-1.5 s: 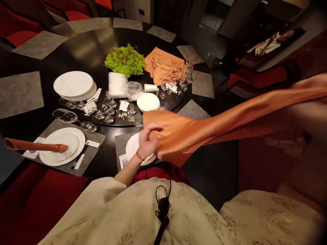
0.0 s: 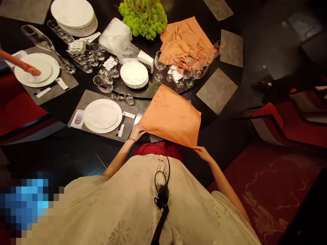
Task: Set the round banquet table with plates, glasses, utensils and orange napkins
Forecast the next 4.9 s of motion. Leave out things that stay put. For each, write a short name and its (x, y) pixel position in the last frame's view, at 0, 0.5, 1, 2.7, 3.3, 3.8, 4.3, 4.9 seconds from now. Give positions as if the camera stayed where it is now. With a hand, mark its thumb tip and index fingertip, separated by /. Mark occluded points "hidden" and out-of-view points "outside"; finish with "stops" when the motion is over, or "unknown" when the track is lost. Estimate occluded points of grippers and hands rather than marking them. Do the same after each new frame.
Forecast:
orange cloth napkin: (171, 119) (162, 123) (160, 121) (164, 124) (164, 125) (163, 123) (163, 123) (163, 116)
left hand: (146, 131)/(147, 132) (136, 142)/(136, 142) (134, 136)/(130, 139) (151, 114)/(149, 117) (164, 107)/(162, 106) (157, 120)/(160, 117) (153, 132)/(156, 130) (153, 119)/(154, 119)
right hand: (191, 149)/(190, 149) (169, 110)/(170, 110) (161, 100)/(161, 101) (178, 113)/(179, 118) (166, 110)/(164, 108) (170, 117)/(166, 115) (175, 133)/(170, 128) (175, 116)/(174, 118)

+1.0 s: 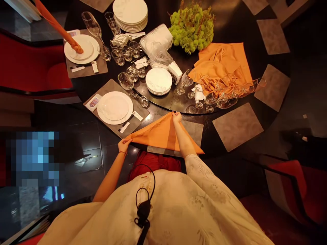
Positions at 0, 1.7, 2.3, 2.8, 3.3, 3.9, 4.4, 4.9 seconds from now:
orange cloth napkin: (163, 135) (167, 140) (167, 140) (166, 137) (166, 137) (169, 130) stops
left hand: (133, 139)/(129, 140) (158, 125)/(155, 128) (173, 123)/(172, 121) (161, 132)/(165, 131) (153, 142)/(157, 141) (158, 129)/(159, 129) (166, 132)/(167, 133) (172, 140)/(174, 135)
right hand: (174, 114)/(174, 115) (185, 135)/(184, 140) (174, 126)/(173, 123) (175, 134)/(173, 131) (174, 151)/(171, 144) (180, 135)/(179, 136) (174, 134)/(172, 135) (174, 139)/(172, 137)

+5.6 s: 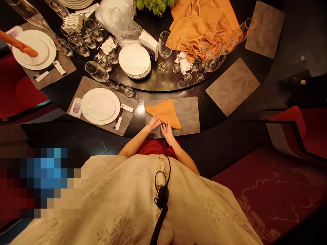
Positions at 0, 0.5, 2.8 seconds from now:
right hand: (168, 121)/(167, 119) (163, 125)/(163, 122) (165, 118)/(167, 116)

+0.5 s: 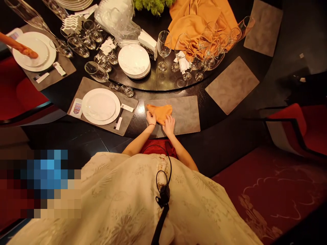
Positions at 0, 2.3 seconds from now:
left hand: (155, 115)/(155, 112) (161, 116)/(162, 114)
right hand: (163, 124)/(163, 122) (165, 117)/(167, 115)

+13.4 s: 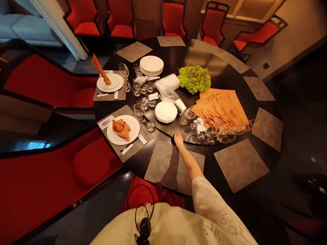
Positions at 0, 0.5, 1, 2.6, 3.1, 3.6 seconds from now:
large white dinner plate: (151, 64) (151, 64) (151, 64) (162, 92) (191, 137) (185, 176)
right hand: (176, 137)/(176, 132) (187, 142)/(185, 137) (206, 145)/(203, 140) (228, 150)/(230, 145) (184, 161)/(185, 154) (189, 168)/(189, 165)

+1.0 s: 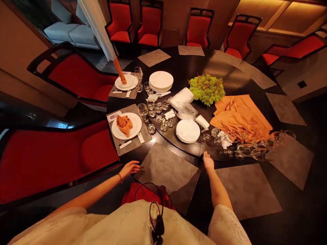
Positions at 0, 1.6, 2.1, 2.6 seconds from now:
large white dinner plate: (161, 80) (168, 96) (174, 143) (168, 182)
left hand: (139, 164)/(139, 163) (158, 95)/(157, 94) (153, 145)/(152, 135) (154, 175)/(153, 173)
right hand: (206, 159)/(203, 153) (229, 170)/(232, 165) (173, 169)/(177, 162) (180, 179)/(182, 176)

